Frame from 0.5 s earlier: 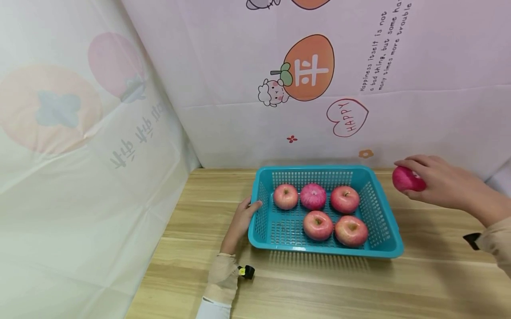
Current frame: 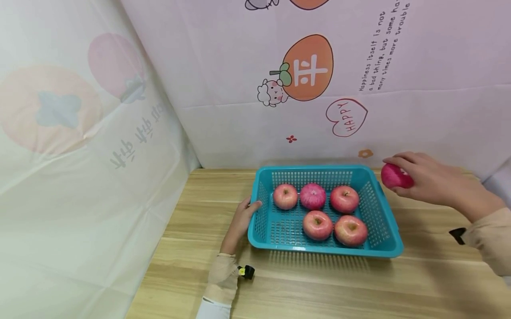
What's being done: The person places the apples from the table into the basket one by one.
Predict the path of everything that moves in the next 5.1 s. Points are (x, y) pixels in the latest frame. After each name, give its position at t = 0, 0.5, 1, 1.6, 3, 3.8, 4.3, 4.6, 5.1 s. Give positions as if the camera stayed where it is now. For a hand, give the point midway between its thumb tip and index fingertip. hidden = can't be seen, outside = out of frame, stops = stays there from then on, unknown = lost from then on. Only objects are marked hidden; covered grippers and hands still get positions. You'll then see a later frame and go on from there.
dark pink apple: (397, 175) (386, 174) (378, 175) (367, 177) (346, 183) (332, 189) (320, 195) (313, 199) (305, 205)
right hand: (393, 178) (383, 177) (375, 177) (364, 179) (343, 185) (328, 191) (316, 198) (311, 201) (304, 209)

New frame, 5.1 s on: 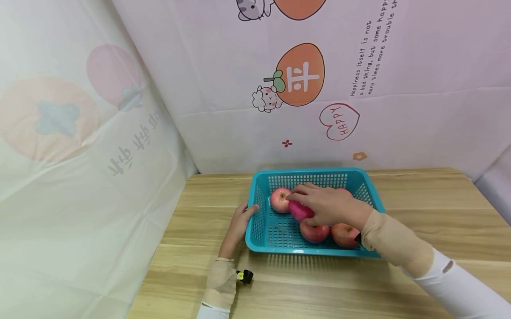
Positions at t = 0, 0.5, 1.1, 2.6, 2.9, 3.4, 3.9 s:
dark pink apple: (301, 207) (294, 213) (287, 220) (283, 231) stops
right hand: (300, 211) (294, 215) (286, 224) (284, 233) stops

